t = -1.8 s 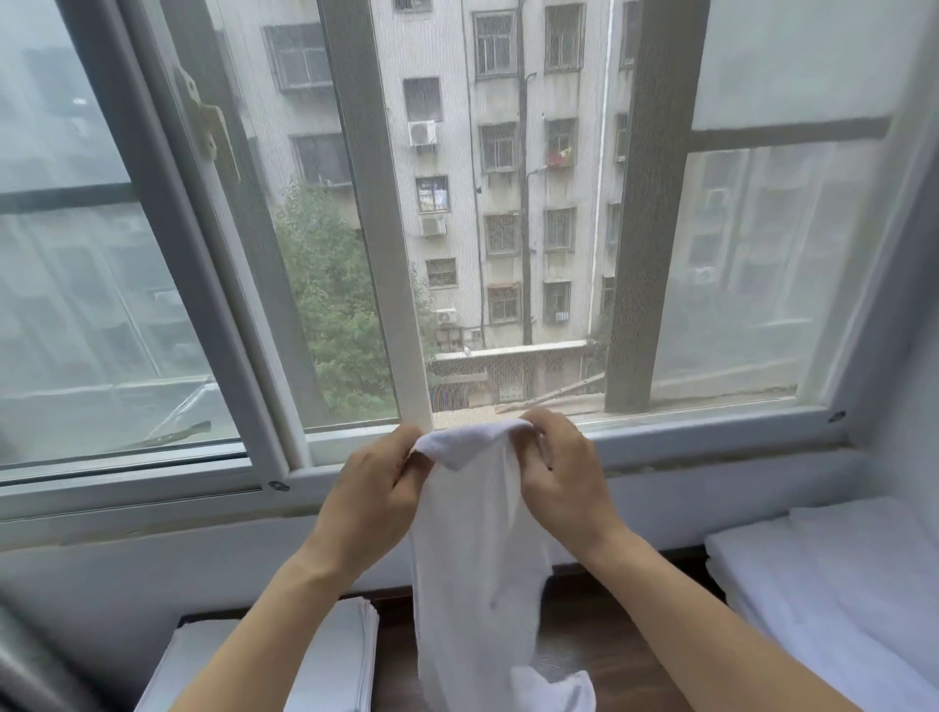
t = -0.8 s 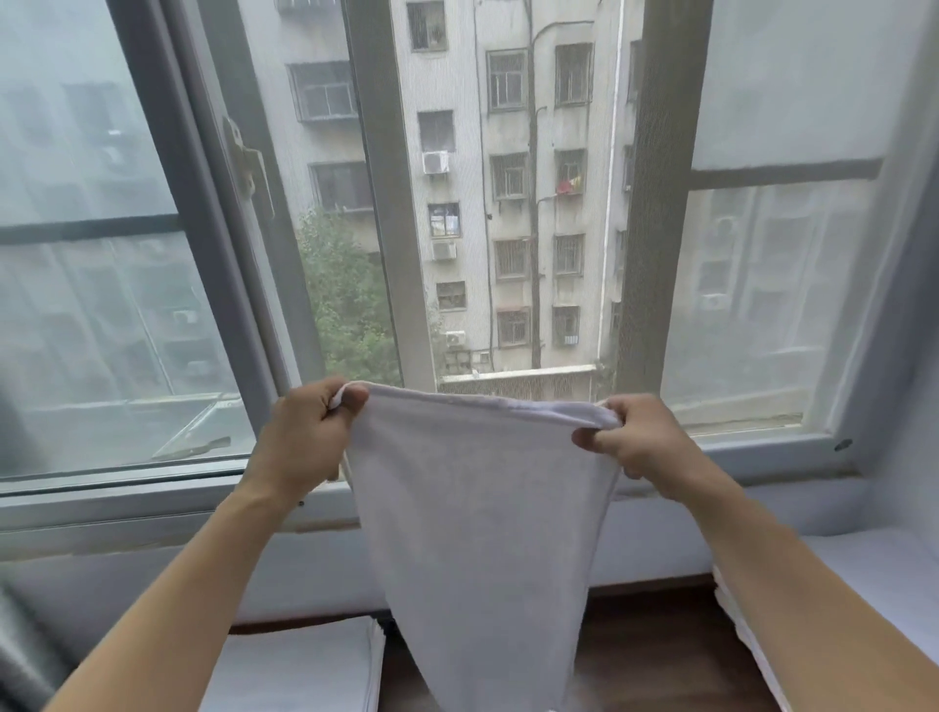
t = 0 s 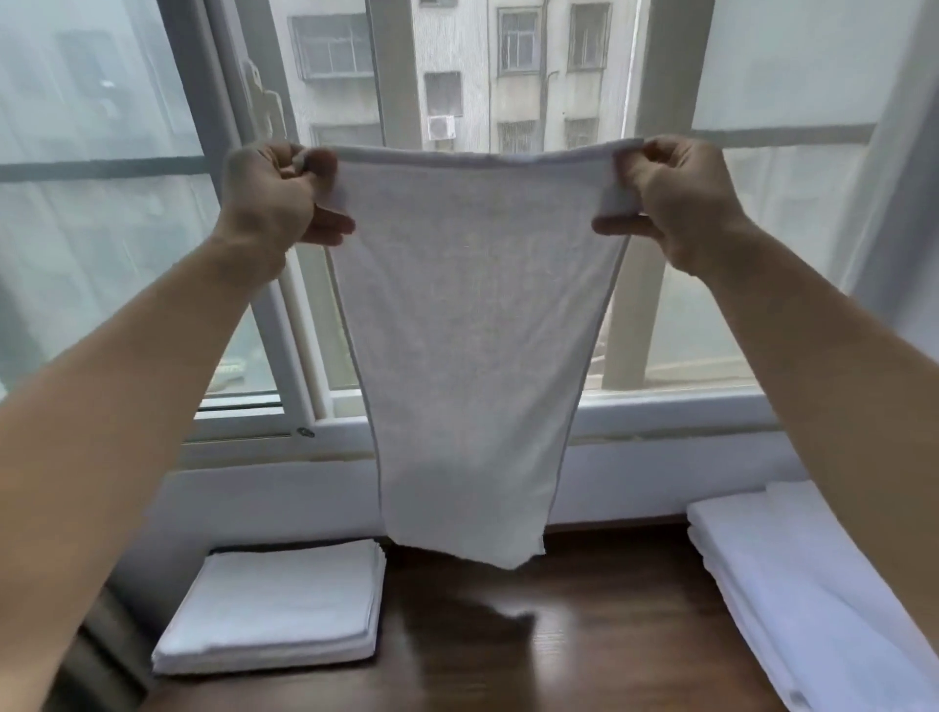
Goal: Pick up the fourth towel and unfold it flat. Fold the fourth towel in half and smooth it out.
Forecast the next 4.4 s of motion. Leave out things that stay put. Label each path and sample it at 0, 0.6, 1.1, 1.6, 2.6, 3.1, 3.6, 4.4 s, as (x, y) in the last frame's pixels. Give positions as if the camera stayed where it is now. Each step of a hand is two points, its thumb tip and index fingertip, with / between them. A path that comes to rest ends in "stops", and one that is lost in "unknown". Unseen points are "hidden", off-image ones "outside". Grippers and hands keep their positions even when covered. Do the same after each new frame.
white hand towel: (472, 345) (502, 562) (502, 678) (496, 683) (482, 676) (489, 664) (497, 663) (497, 667)
left hand: (331, 164)/(329, 167) (345, 456)/(347, 490) (415, 599)/(406, 626) (426, 581)/(425, 598) (514, 599)/(518, 612) (526, 586)/(528, 593) (526, 592)/(535, 593) (431, 604)/(427, 590)
right hand: (617, 156)/(609, 164) (643, 457)/(643, 484) (587, 594)/(590, 621) (562, 596)/(567, 619) (513, 651)/(516, 663) (536, 611)/(535, 608) (532, 594)/(532, 589) (549, 589)/(547, 591)

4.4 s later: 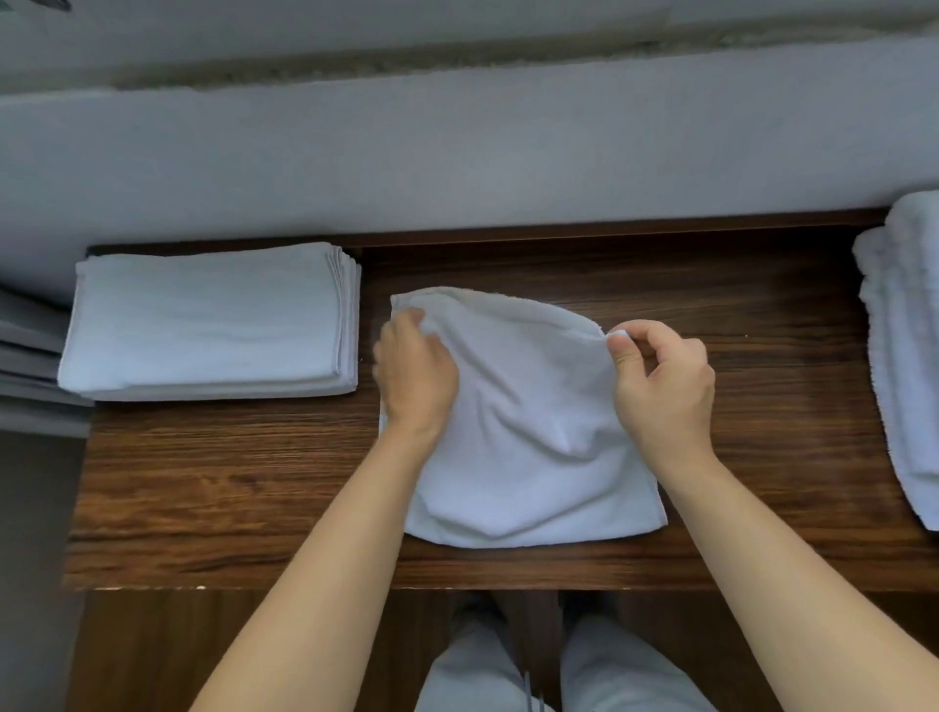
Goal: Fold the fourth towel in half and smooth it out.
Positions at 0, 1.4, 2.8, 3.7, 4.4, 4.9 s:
white hand towel: (521, 423) (525, 423) (591, 338) (605, 354) (564, 387) (555, 378)
left hand: (429, 335)/(422, 314) (391, 297)/(396, 298) (320, 226)/(345, 237) (359, 343)/(381, 347) (417, 310)/(420, 304) (429, 319)/(418, 298)
right hand: (619, 337)/(613, 337) (673, 320)/(670, 314) (938, 232)/(932, 243) (868, 366)/(875, 361) (702, 318)/(702, 328) (676, 320)/(695, 302)

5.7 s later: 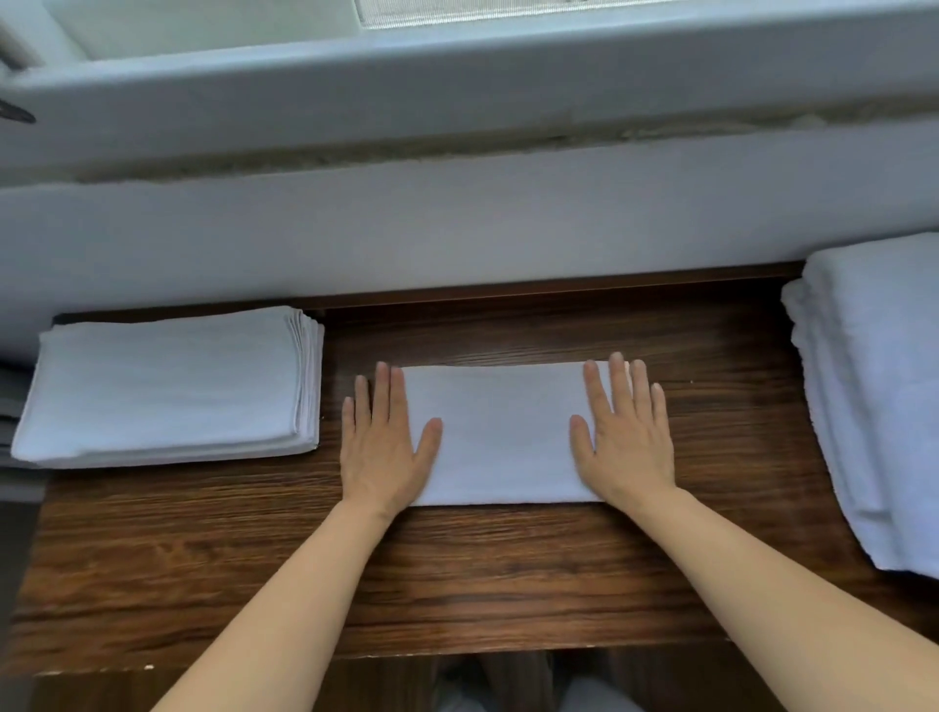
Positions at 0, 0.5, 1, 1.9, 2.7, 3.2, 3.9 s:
white hand towel: (506, 433) (509, 432) (509, 432) (502, 423) (159, 384) (183, 383) (185, 378)
left hand: (434, 418)/(392, 370) (417, 401)/(379, 413) (422, 406)/(399, 407) (374, 366)/(375, 375) outside (28, 338)/(42, 355) (157, 382)/(136, 324)
right hand: (577, 416)/(600, 361) (585, 395)/(635, 401) (588, 398)/(628, 395) (624, 357)/(619, 371) (247, 308)/(255, 327) (268, 316)/(277, 339) (179, 387)/(192, 326)

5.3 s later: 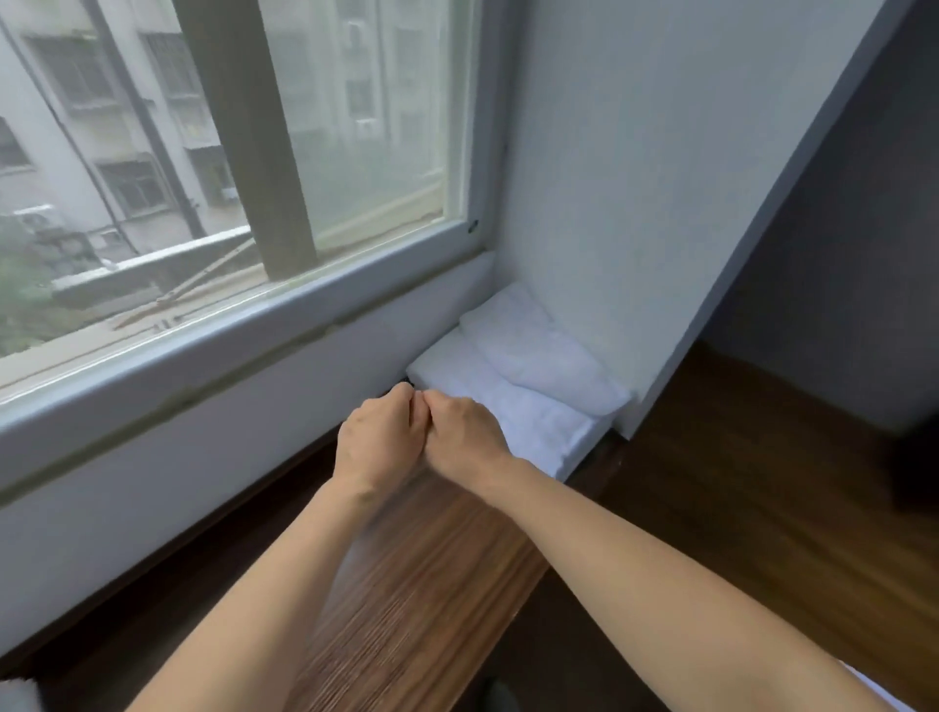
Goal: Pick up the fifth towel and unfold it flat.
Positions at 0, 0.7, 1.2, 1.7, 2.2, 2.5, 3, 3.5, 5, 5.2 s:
white towel with stitched hem: (540, 349) (540, 349) (535, 343) (514, 333) (372, 443) (263, 542) (93, 570) (54, 568) (15, 618) outside
left hand: (411, 393)/(396, 422) (542, 368)/(534, 379) (532, 360)/(512, 379) (451, 308)/(504, 310) (307, 424)/(353, 399) (219, 533)/(264, 493) outside outside outside outside
right hand: (428, 413)/(430, 418) (589, 369)/(600, 366) (576, 351)/(592, 356) (547, 387)/(524, 360) (386, 346)/(399, 378) (239, 390)/(228, 449) (63, 516)/(62, 520) (38, 447)/(29, 467) (167, 443)/(195, 480) (152, 519)/(175, 557)

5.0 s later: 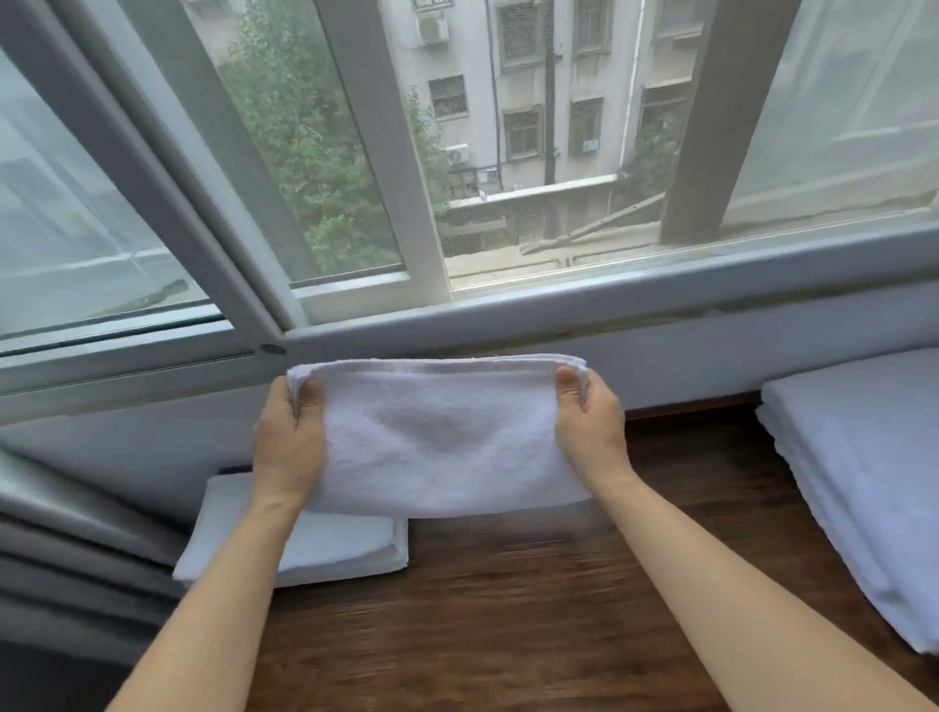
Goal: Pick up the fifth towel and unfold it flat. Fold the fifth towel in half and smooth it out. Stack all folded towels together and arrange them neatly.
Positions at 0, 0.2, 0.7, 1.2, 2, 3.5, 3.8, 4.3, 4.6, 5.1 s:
white towel with stitched hem: (440, 436) (423, 503) (291, 517) (305, 505) (302, 508) (293, 508) (295, 508) (364, 484) (502, 480) (889, 485)
stack of small folded white towels: (330, 571) (330, 571) (330, 571) (330, 571) (330, 571) (295, 579) (295, 578) (361, 563) (484, 569) (811, 567)
left hand: (313, 381)/(313, 412) (302, 462)/(306, 493) (181, 483)/(186, 512) (209, 471)/(205, 490) (266, 495)/(253, 459) (221, 500)/(228, 518) (219, 500)/(223, 515) (279, 463)/(283, 473) (415, 435)/(411, 444) (811, 391)/(766, 402)
right hand: (561, 366)/(565, 405) (520, 416)/(522, 452) (372, 441)/(370, 465) (370, 442)/(382, 459) (320, 494)/(331, 452) (328, 478)/(356, 488) (329, 483)/(354, 487) (422, 469)/(441, 463) (597, 488)/(605, 476) outside

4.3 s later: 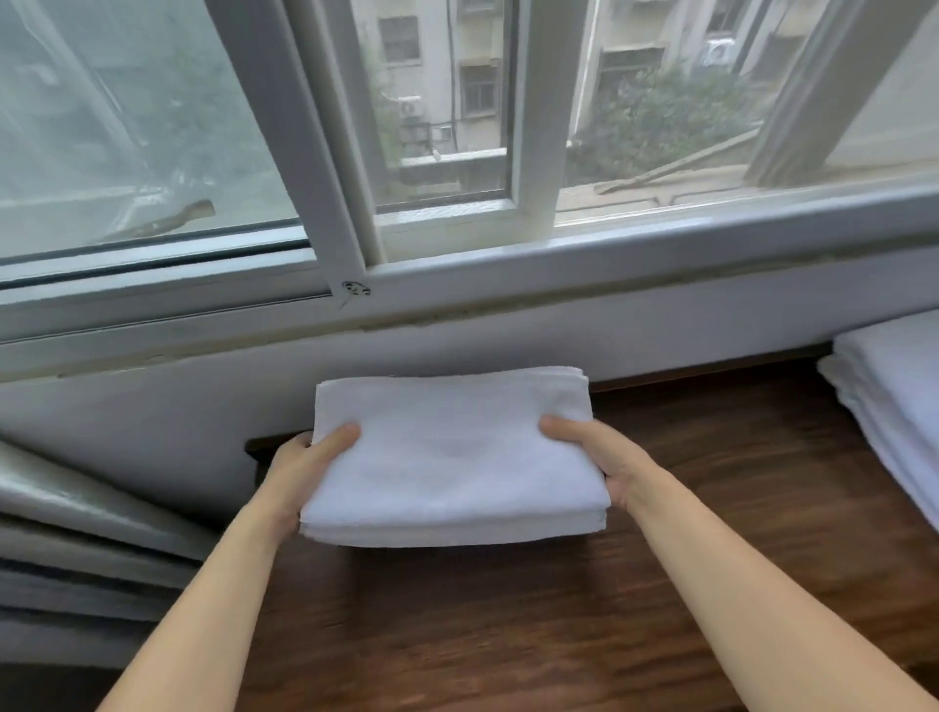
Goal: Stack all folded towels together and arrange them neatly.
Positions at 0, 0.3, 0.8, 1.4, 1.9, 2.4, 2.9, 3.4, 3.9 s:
white towel with stitched hem: (452, 448) (635, 437) outside outside outside outside outside outside outside
stack of small folded white towels: (455, 534) (623, 534) outside outside outside outside outside outside outside
large folded white bath towels: (895, 404) (895, 404) (895, 404) (895, 404) (895, 404) (895, 404) (822, 471) (805, 470) (800, 461)
left hand: (360, 427)/(352, 439) (549, 388)/(524, 401) outside/(923, 346) outside outside outside outside/(919, 406) outside/(902, 419) outside
right hand: (538, 427)/(541, 422) (768, 439)/(752, 427) outside outside outside outside outside outside outside

